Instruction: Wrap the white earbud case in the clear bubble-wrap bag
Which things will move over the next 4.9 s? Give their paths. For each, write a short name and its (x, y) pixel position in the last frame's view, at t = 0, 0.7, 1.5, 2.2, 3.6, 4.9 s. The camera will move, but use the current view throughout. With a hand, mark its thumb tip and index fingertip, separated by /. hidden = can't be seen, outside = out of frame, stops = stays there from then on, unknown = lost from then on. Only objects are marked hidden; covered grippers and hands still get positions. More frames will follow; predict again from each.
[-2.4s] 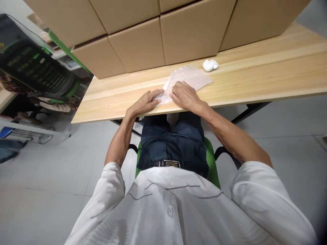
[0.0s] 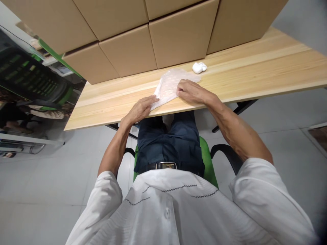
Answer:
clear bubble-wrap bag: (173, 83) (172, 83) (171, 84) (176, 82) (186, 84) (185, 82)
left hand: (148, 108)/(159, 100) (151, 109)/(159, 102) (159, 108)/(160, 106) (157, 105)/(157, 110) (159, 105)/(157, 103) (154, 101)/(154, 98)
right hand: (176, 93)/(175, 96) (173, 89)/(175, 89) (177, 86)/(177, 85) (167, 97)/(167, 100) (160, 103)/(163, 105) (161, 97)/(161, 99)

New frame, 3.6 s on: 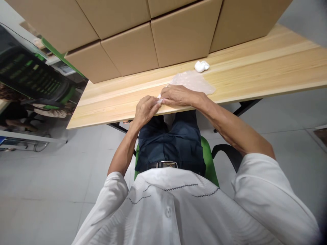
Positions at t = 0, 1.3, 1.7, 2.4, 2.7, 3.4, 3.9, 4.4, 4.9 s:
clear bubble-wrap bag: (188, 83) (187, 81) (188, 83) (181, 89) (184, 84) (184, 86) (181, 85) (181, 94) (181, 102)
right hand: (161, 102)/(164, 105) (162, 96)/(162, 98) (165, 95)/(163, 97) (171, 90)/(165, 90) (175, 98)/(173, 99) (160, 102)/(154, 94) (171, 92)/(168, 84) (160, 94)/(159, 98) (159, 92)/(166, 96)

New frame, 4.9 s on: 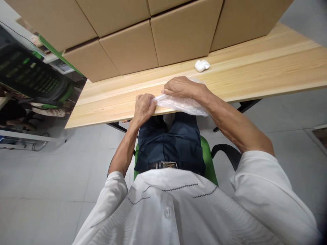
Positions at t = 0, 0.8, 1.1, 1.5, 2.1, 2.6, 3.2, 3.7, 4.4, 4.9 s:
clear bubble-wrap bag: (181, 102) (182, 85) (186, 86) (185, 85) (183, 85) (184, 85) (184, 84) (179, 86) (179, 84) (179, 83)
right hand: (158, 91)/(166, 96) (157, 94)/(156, 92) (161, 96)/(159, 100) (163, 96)/(162, 99) (164, 95)/(161, 98) (163, 95)/(161, 99) (164, 96)/(163, 99) (167, 95)/(159, 85) (165, 100)/(165, 98) (165, 94)/(167, 96)

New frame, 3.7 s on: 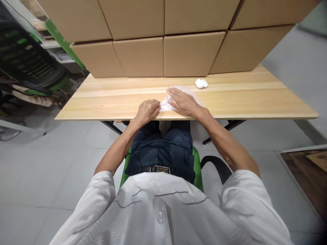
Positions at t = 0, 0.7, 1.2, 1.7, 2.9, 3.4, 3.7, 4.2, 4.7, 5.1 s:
clear bubble-wrap bag: (180, 97) (180, 95) (180, 94) (175, 99) (180, 98) (181, 98) (173, 101) (181, 96) stops
white earbud case: (201, 84) (201, 84) (201, 84) (201, 84) (201, 84) (199, 84) (176, 90) (163, 103) stops
right hand: (168, 103)/(162, 93) (166, 108)/(165, 106) (166, 102)/(167, 104) unknown

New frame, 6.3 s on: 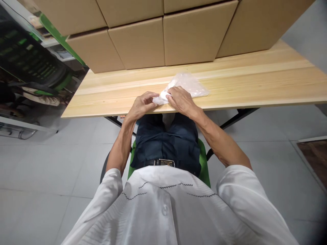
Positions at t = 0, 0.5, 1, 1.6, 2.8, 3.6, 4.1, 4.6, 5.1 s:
left hand: (158, 105)/(158, 97) (161, 106)/(164, 94) (163, 104)/(159, 103) (164, 100)/(158, 101) (167, 90)/(160, 90) (169, 89)/(164, 85) (168, 92)/(165, 93) stops

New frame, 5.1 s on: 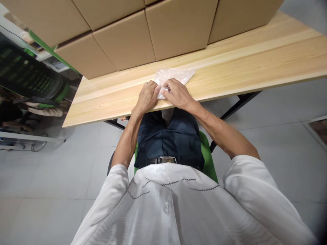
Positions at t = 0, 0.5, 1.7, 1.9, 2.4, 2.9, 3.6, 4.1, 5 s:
clear bubble-wrap bag: (172, 79) (171, 79) (169, 80) (170, 80) (170, 82) (166, 83) (165, 81) stops
left hand: (160, 87)/(160, 92) (162, 87)/(165, 89) (163, 90)/(163, 94) (164, 90)/(162, 95) (164, 88)/(161, 94) (142, 70)/(142, 87) (166, 92)/(164, 91) (167, 97)/(164, 92) (168, 96)/(161, 94)
right hand: (160, 91)/(161, 89) (165, 89)/(159, 82) (168, 94)/(160, 94) (165, 93)/(157, 91) (163, 101)/(156, 98) (167, 99)/(162, 100) (170, 99)/(165, 97) (169, 96)/(167, 94) (166, 93)/(166, 93)

